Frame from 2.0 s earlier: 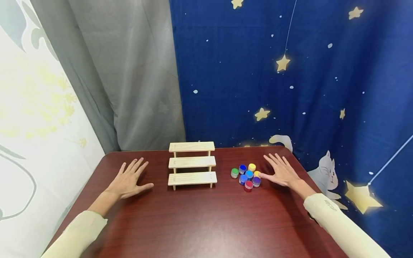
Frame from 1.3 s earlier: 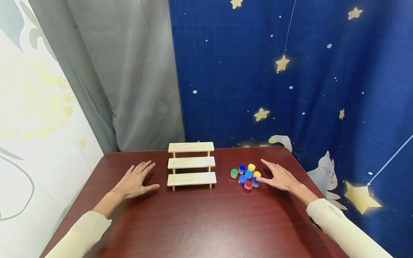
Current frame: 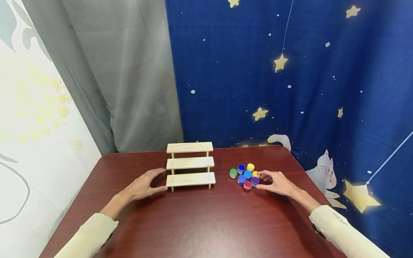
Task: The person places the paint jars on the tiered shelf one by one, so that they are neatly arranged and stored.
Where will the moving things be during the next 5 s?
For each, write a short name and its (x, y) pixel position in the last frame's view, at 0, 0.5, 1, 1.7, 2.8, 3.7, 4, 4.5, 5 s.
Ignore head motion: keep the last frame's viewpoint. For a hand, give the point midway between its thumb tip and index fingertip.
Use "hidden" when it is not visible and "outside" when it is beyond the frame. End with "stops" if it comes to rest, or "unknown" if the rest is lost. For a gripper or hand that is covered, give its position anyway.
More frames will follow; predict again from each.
purple paint jar: (255, 182) (255, 182) (255, 183) (256, 185) (255, 178) (241, 167) (236, 163) (229, 158) (217, 157)
right hand: (254, 181) (252, 183) (252, 185) (252, 186) (251, 179) (238, 167) (232, 163) (225, 159) (213, 157)

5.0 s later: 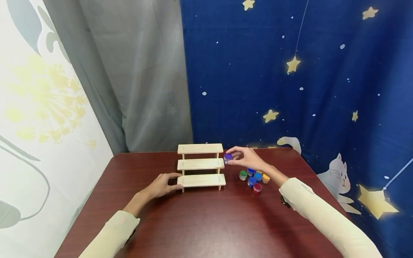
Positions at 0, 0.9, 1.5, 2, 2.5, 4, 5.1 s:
purple paint jar: (228, 158) (209, 151) (197, 147) (187, 144) (183, 145) stops
right hand: (224, 159) (204, 151) (192, 147) (182, 144) (178, 145) (193, 146) (210, 145)

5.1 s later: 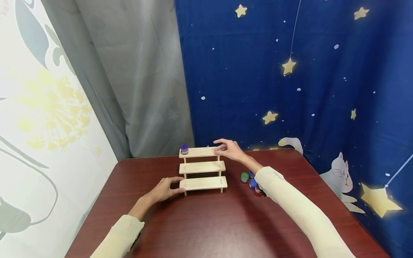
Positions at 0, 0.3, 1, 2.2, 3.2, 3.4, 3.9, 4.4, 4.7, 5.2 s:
right hand: (210, 148) (213, 149) (223, 152) (244, 164) (255, 183) (256, 186) (255, 194) (253, 196) (252, 195) (248, 188)

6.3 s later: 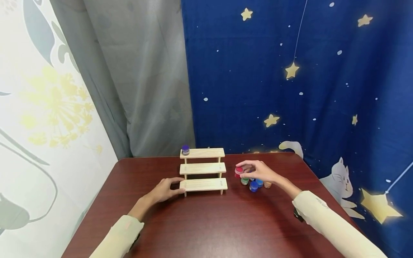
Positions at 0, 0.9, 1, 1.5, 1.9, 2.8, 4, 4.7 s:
red paint jar: (239, 171) (228, 158) (226, 157) (216, 154) (208, 151) (201, 150) stops
right hand: (235, 172) (224, 158) (223, 157) (211, 154) (203, 152) (196, 149) (203, 150) (210, 151)

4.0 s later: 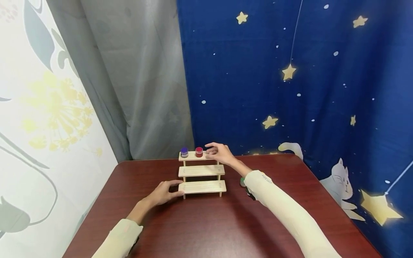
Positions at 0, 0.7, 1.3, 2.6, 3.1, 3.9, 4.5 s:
right hand: (201, 152) (209, 154) (219, 156) (237, 166) (243, 170) (255, 176) (265, 179)

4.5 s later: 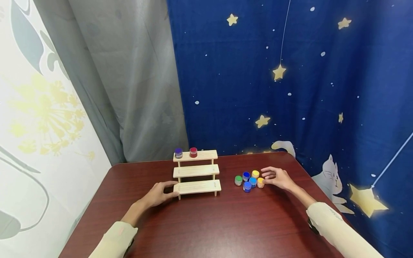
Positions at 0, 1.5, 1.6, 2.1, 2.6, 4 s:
yellow paint jar: (261, 182) (261, 183) (261, 183) (261, 178) (258, 172) (225, 156)
right hand: (259, 177) (257, 183) (258, 183) (259, 178) (256, 172) (221, 157)

